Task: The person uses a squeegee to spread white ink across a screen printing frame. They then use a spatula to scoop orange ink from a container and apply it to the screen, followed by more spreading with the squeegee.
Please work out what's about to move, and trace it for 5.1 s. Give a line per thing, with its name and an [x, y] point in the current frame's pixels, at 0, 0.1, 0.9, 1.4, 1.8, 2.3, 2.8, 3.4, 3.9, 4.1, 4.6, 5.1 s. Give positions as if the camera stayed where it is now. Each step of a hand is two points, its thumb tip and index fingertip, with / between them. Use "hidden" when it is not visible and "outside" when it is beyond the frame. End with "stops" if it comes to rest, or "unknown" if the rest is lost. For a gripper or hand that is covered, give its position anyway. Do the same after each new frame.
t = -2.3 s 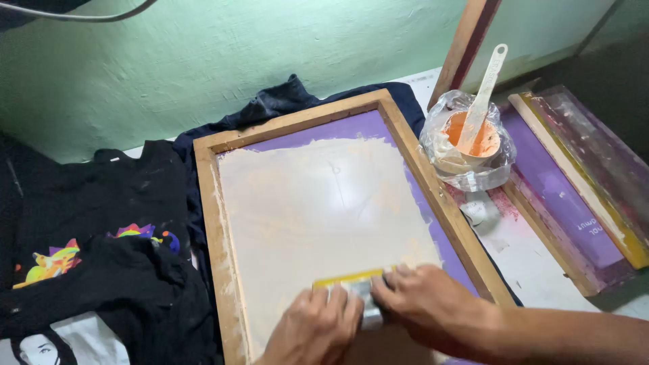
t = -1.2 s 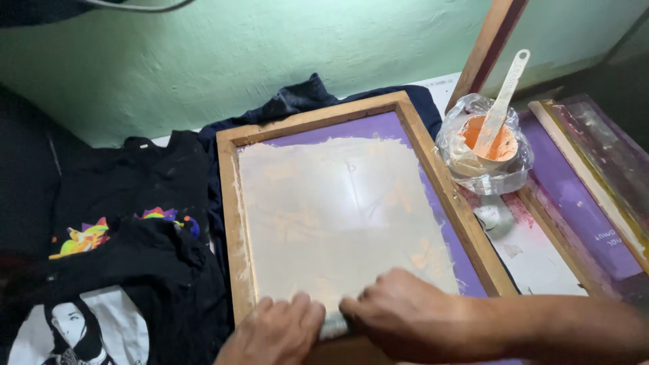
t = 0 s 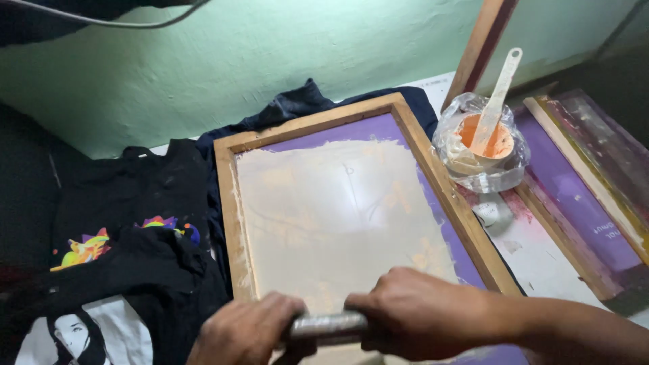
small metal squeegee with yellow blade: [327, 328] [353, 295] [385, 226] [385, 239] [385, 243] [423, 200] [422, 203] [385, 182] [388, 181] [393, 184] [399, 190] [400, 188]
left hand: [313, 336]/[299, 321] [314, 301]/[291, 252] [345, 303]/[379, 279] [306, 274]/[348, 243] [290, 254]/[327, 219] [347, 268]/[344, 219] [351, 287]/[333, 228] [340, 311]/[322, 299] [297, 283]/[283, 264] [293, 276]/[286, 254] [252, 254]/[245, 246] [189, 201]/[176, 172]
right hand: [364, 342]/[366, 325] [401, 317]/[386, 302] [405, 236]/[397, 221] [405, 251]/[395, 236] [404, 256]/[396, 244] [440, 223]/[435, 200] [439, 226]/[431, 200] [405, 209]/[400, 182] [403, 207]/[397, 181] [406, 211]/[399, 182] [412, 214]/[404, 184] [414, 215]/[407, 188]

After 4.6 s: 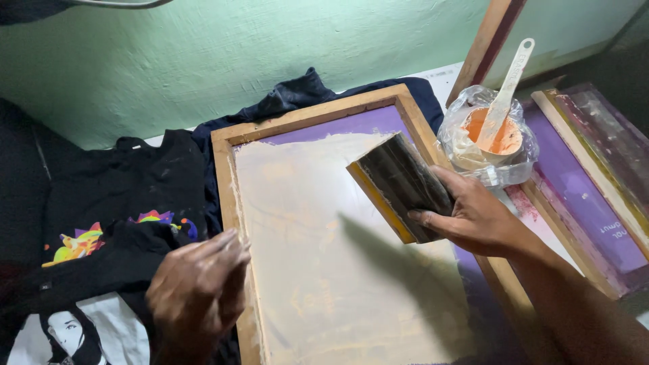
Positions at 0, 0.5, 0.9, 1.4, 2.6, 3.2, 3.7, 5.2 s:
small metal squeegee with yellow blade: [402, 190] [403, 188] [401, 189] [384, 183] [303, 185] [332, 339] [283, 171] [329, 215]
left hand: [249, 259]/[241, 252] [183, 199]/[168, 169] [183, 209]/[159, 182] [232, 216]/[210, 175] [227, 201]/[216, 174] [223, 203]/[214, 172] [223, 202]/[214, 175] [229, 202]/[220, 175]
right hand: [415, 216]/[407, 183] [418, 216]/[410, 188] [415, 217]/[408, 188] [423, 212]/[403, 182] [318, 189]/[311, 179] [355, 322]/[349, 323] [308, 168]/[297, 162] [352, 221]/[347, 212]

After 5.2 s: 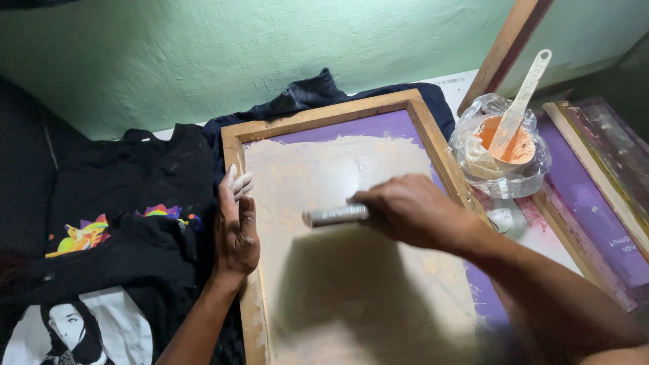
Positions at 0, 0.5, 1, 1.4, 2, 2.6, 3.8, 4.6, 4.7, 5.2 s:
small metal squeegee with yellow blade: [345, 215] [341, 191] [356, 267] [314, 168] [301, 182] [325, 338] [372, 213] [386, 285] [393, 308] [317, 157]
left hand: [244, 198]/[234, 170] [246, 200]/[236, 173] [244, 199]/[234, 169] [244, 200]/[234, 169] [233, 198]/[226, 169] [194, 203]/[209, 165] [234, 189]/[228, 166] stops
right hand: [368, 222]/[363, 213] [367, 189]/[355, 183] [382, 257]/[371, 258] [340, 169]/[332, 165] [330, 188]/[321, 179] [341, 334]/[322, 320] [398, 217]/[384, 210] [406, 287]/[403, 283] [419, 302]/[405, 298] [331, 153]/[328, 151]

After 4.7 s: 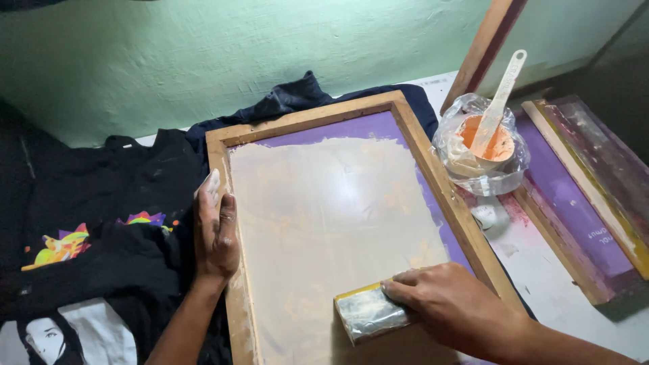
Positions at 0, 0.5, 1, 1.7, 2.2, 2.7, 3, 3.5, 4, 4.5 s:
small metal squeegee with yellow blade: [383, 309] [305, 161] [344, 332] [263, 196] [333, 357] [388, 220] [390, 222] [390, 231] [390, 240] [424, 209]
left hand: [226, 198]/[215, 173] [226, 196]/[215, 173] [226, 195]/[218, 172] [202, 201]/[212, 173] [207, 202]/[211, 174] [272, 222]/[249, 171] [351, 292]/[375, 266] [351, 285]/[371, 272] [313, 232]/[342, 220] [336, 250]/[319, 217]
right hand: [409, 302]/[394, 299] [318, 157]/[315, 154] [362, 333]/[341, 317] [293, 202]/[274, 189] [354, 347]/[331, 334] [392, 221]/[394, 221] [395, 219]/[405, 216] [395, 231]/[395, 228] [398, 239]/[385, 230] [418, 217]/[421, 211]

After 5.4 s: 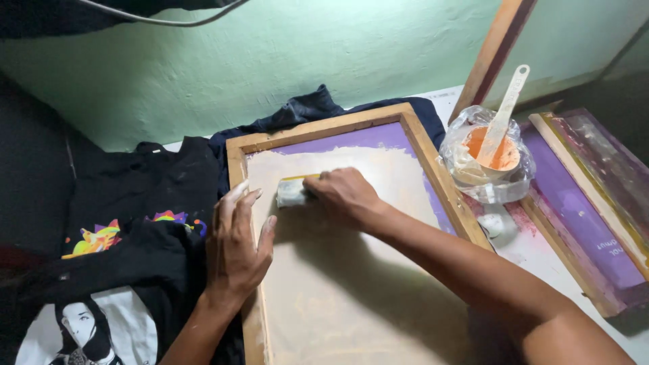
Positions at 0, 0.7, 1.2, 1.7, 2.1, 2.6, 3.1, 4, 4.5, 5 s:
small metal squeegee with yellow blade: [307, 192] [358, 173] [417, 311] [381, 233] [410, 304] [472, 262] [477, 289] [471, 288] stops
orange ink container in clear plastic wrap: [489, 158] [489, 158] [489, 158] [489, 158] [489, 158] [489, 158] [489, 158] [480, 146] [596, 252] [570, 277]
white plastic spatula: [504, 116] [504, 116] [504, 116] [504, 116] [504, 116] [504, 116] [504, 116] [508, 107] outside outside
left hand: [270, 220]/[260, 192] [285, 216]/[264, 188] [283, 220]/[264, 188] [283, 219]/[264, 187] [315, 244]/[311, 220] [332, 288]/[334, 261] [373, 280]/[376, 251] [465, 172]/[468, 102] [534, 275]/[591, 177] [498, 243]/[584, 210]
right hand: [315, 193]/[317, 188] [375, 176]/[363, 168] [450, 302]/[420, 308] [394, 236]/[391, 234] [443, 320]/[406, 283] [475, 265]/[475, 222] [499, 295]/[494, 247] [478, 183]/[504, 119] [547, 295]/outside [562, 355]/outside

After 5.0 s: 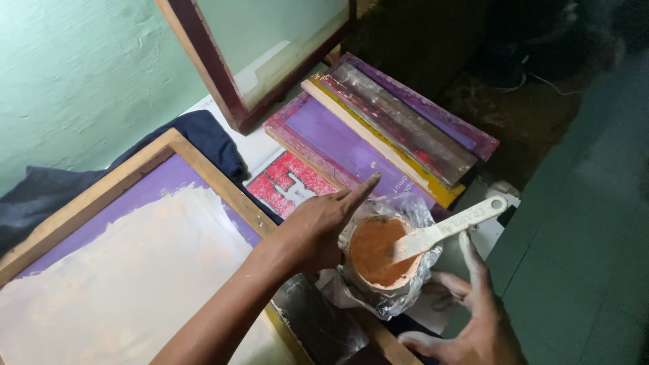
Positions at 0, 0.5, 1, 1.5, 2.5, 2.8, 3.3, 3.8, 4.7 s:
white plastic spatula: [444, 229] [441, 233] [454, 218] [435, 221] [439, 224] [450, 223] [491, 225] [503, 226] [507, 230]
left hand: [325, 244]/[378, 173] [329, 263]/[351, 197] [338, 267]/[358, 205] [336, 263]/[358, 207] [334, 262]/[357, 208] [330, 260]/[357, 208] [332, 261]/[354, 208] [336, 283]/[363, 199] [363, 284]/[393, 186]
right hand: [402, 340]/[470, 232] [451, 234]/[443, 235] [479, 221]/[475, 220] [453, 223]/[447, 229] [462, 228]/[448, 230] [495, 212]/[486, 215] [556, 210]/[539, 215] [566, 212]/[547, 219] [571, 212]/[554, 216]

